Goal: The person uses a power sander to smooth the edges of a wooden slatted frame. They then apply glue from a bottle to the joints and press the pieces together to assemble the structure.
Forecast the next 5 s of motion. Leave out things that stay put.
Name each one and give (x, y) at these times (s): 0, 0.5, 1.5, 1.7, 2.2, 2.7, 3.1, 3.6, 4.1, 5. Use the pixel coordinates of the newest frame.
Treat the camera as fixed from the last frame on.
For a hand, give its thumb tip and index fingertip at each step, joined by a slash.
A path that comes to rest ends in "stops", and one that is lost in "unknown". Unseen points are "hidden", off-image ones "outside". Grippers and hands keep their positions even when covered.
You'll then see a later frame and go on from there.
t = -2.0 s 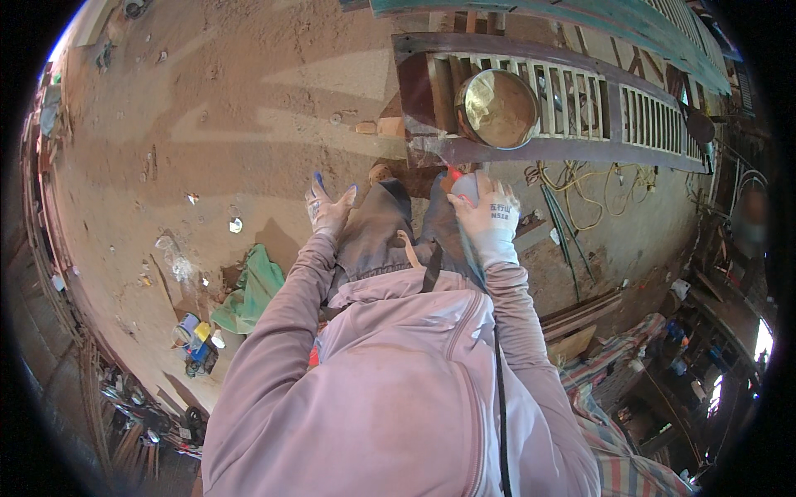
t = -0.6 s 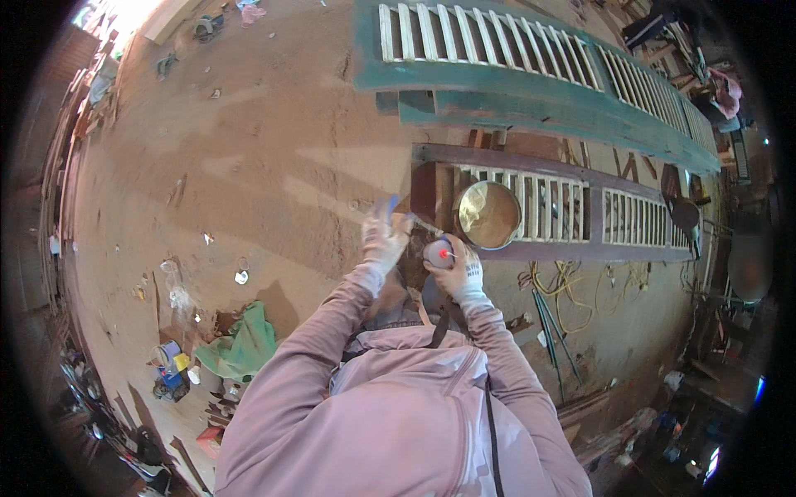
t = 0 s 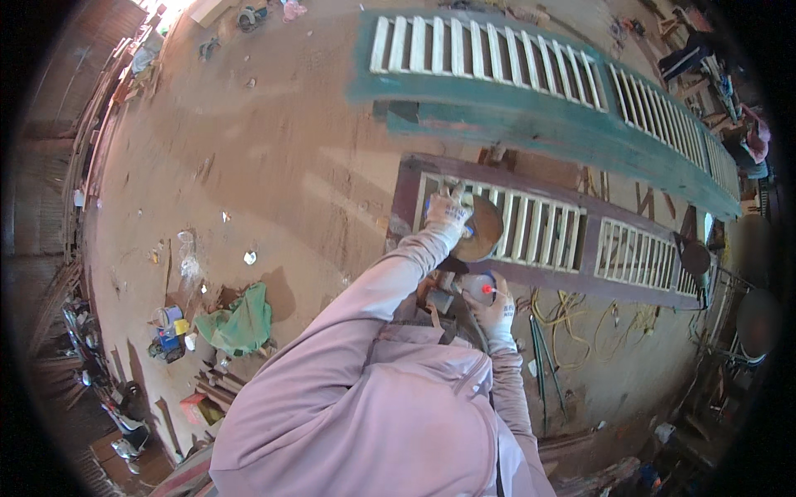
plastic glue bottle with red nozzle: (480, 290) (496, 296) (447, 283) (446, 275) (444, 278) (443, 277) (436, 276) (437, 279) (442, 279) (454, 271)
left hand: (470, 221)/(465, 195) (478, 223)/(480, 201) (484, 228)/(487, 217) (473, 228)/(473, 219) (419, 178)/(399, 160) (419, 178)/(384, 151) (418, 169)/(386, 138) (425, 176)/(421, 156) (427, 171)/(401, 140) (427, 171)/(416, 146)
right hand: (465, 295)/(491, 272) (483, 302)/(504, 280) (431, 285)/(465, 273) (428, 277)/(461, 262) (430, 279)/(465, 268) (428, 279)/(464, 267) (423, 277)/(457, 265) (420, 278)/(458, 271) (427, 278)/(462, 270) (439, 269)/(473, 264)

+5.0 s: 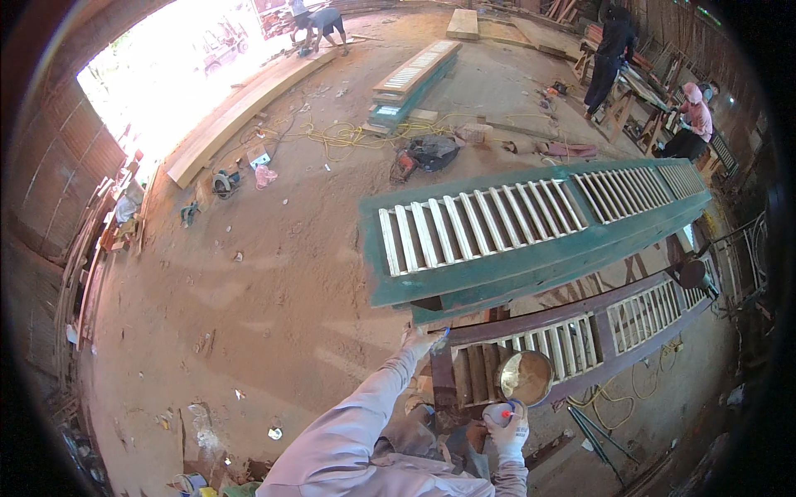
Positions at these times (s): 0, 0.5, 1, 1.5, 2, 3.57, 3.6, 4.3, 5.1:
plastic glue bottle with red nozzle: (499, 415) (501, 413) (494, 426) (497, 426) (494, 427) (483, 433) (484, 432) (478, 428) (472, 427)
left hand: (443, 337)/(424, 316) (437, 333)/(410, 316) (430, 331)/(408, 321) (428, 324)/(410, 323) (429, 344)/(405, 333) (435, 331)/(412, 312) (435, 331)/(413, 312) (443, 345)/(413, 318) (433, 335)/(406, 322)
right hand: (485, 418)/(513, 402) (488, 412)/(517, 395) (482, 430)/(509, 412) (484, 430)/(513, 411) (481, 431)/(510, 411) (468, 435)/(497, 418) (468, 435)/(498, 418) (462, 432)/(491, 413) (457, 431)/(487, 412)

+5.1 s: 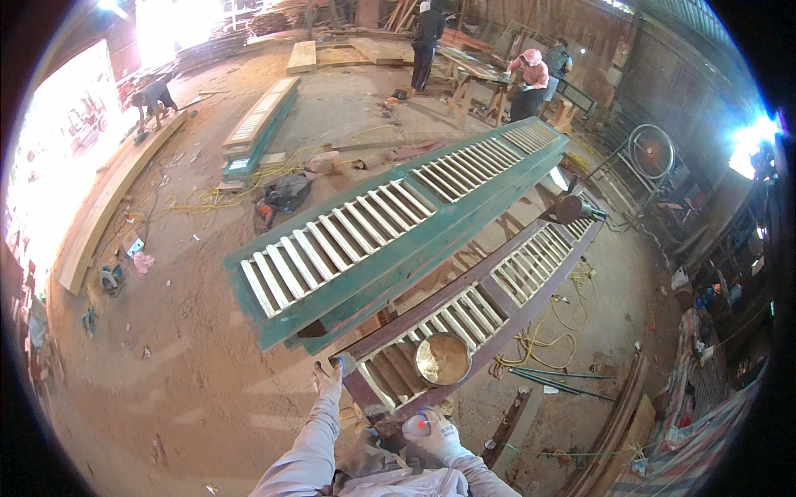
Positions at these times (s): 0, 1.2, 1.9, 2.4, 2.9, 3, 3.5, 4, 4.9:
plastic glue bottle with red nozzle: (418, 427) (417, 420) (419, 405) (433, 403) (418, 392) (416, 390) (399, 388) (393, 385) (389, 381)
left hand: (342, 363)/(315, 361) (346, 370)/(320, 369) (341, 368)/(329, 363) (362, 394)/(325, 381) (401, 399)/(384, 368) (401, 403)/(383, 371) (380, 407)/(346, 390) (392, 414)/(357, 401) (393, 414)/(357, 402)
right hand: (406, 436)/(424, 409) (406, 430)/(421, 405) (409, 412)/(425, 388) (419, 411)/(432, 390) (404, 404)/(422, 379) (403, 403)/(422, 376) (394, 400)/(406, 370) (389, 397)/(399, 369) (383, 391)/(395, 366)

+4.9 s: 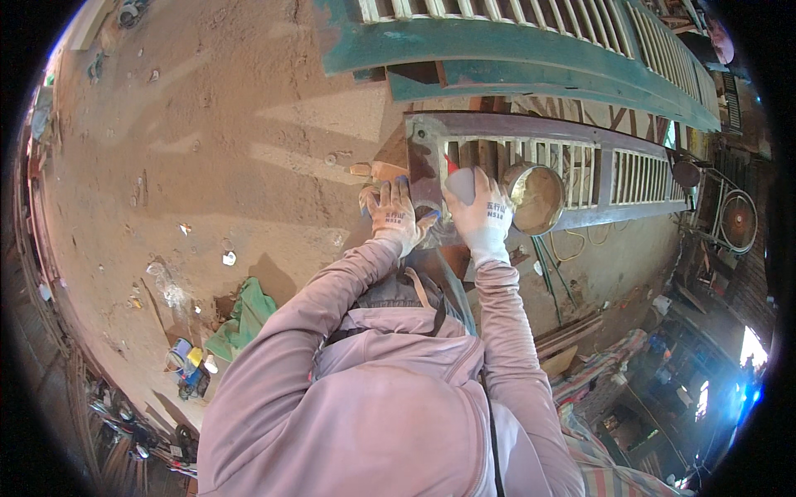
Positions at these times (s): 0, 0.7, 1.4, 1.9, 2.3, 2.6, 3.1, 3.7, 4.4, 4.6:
plastic glue bottle with red nozzle: (461, 184) (460, 176) (456, 192) (451, 197) (466, 199) (468, 203) (437, 145) (496, 255) (577, 305) (591, 305)
round metal tin of filler powder: (535, 199) (535, 199) (535, 199) (535, 199) (535, 199) (535, 199) (535, 199) (535, 199) (527, 194) (504, 182)
right hand: (449, 193)/(478, 170) (445, 185)/(475, 162) (444, 202)/(472, 177) (439, 209)/(466, 183) (454, 207)/(482, 185) (455, 209)/(486, 188) (422, 154)/(452, 132) (482, 261)/(507, 240) (574, 303)/(580, 299) (588, 301)/(593, 300)

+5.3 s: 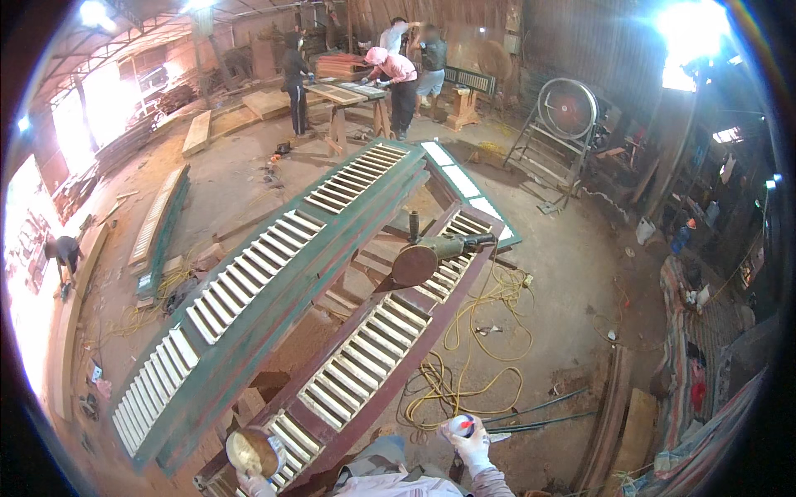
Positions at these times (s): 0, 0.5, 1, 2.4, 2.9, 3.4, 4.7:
plastic glue bottle with red nozzle: (461, 427) (500, 398) (570, 312) (534, 217) (525, 188) (531, 197) (532, 198)
round metal tin of filler powder: (254, 452) (370, 360) (467, 288) (455, 213) (458, 203) stops
left hand: (249, 467)/(240, 462) (342, 383)/(329, 376) (441, 319)/(431, 311) (434, 237)/(421, 232) (440, 231)/(428, 231) (440, 234)/(432, 232) (454, 216)/(442, 215)
right hand: (443, 431)/(464, 420) (484, 400)/(504, 390) (562, 314)/(573, 304) (530, 221)/(531, 214) (523, 192)/(520, 186) (528, 201)/(528, 196) (530, 202)/(529, 197)

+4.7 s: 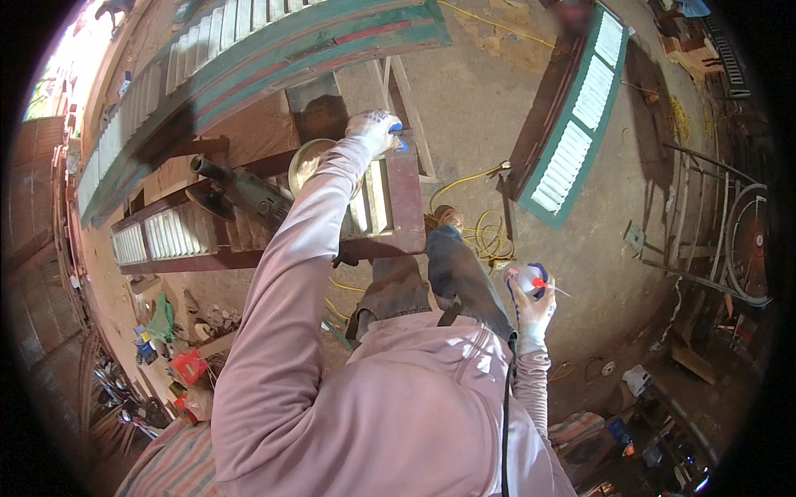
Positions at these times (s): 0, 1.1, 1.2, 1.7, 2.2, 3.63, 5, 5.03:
plastic glue bottle with red nozzle: (530, 280) (529, 271) (528, 270) (534, 264) (529, 257) (477, 187) (490, 192) (491, 192)
left hand: (401, 147)/(395, 126) (400, 142)/(390, 129) (398, 138)/(389, 128) (415, 167)/(397, 131) (419, 191)/(406, 149) (442, 189)/(427, 154) (331, 173)/(323, 162) (335, 171)/(325, 160)
right hand: (515, 281)/(537, 269) (514, 273)/(535, 262) (513, 271)/(533, 261) (518, 266)/(540, 255) (513, 258)/(533, 248) (458, 197)/(478, 175) (475, 199)/(496, 180) (477, 200)/(498, 181)

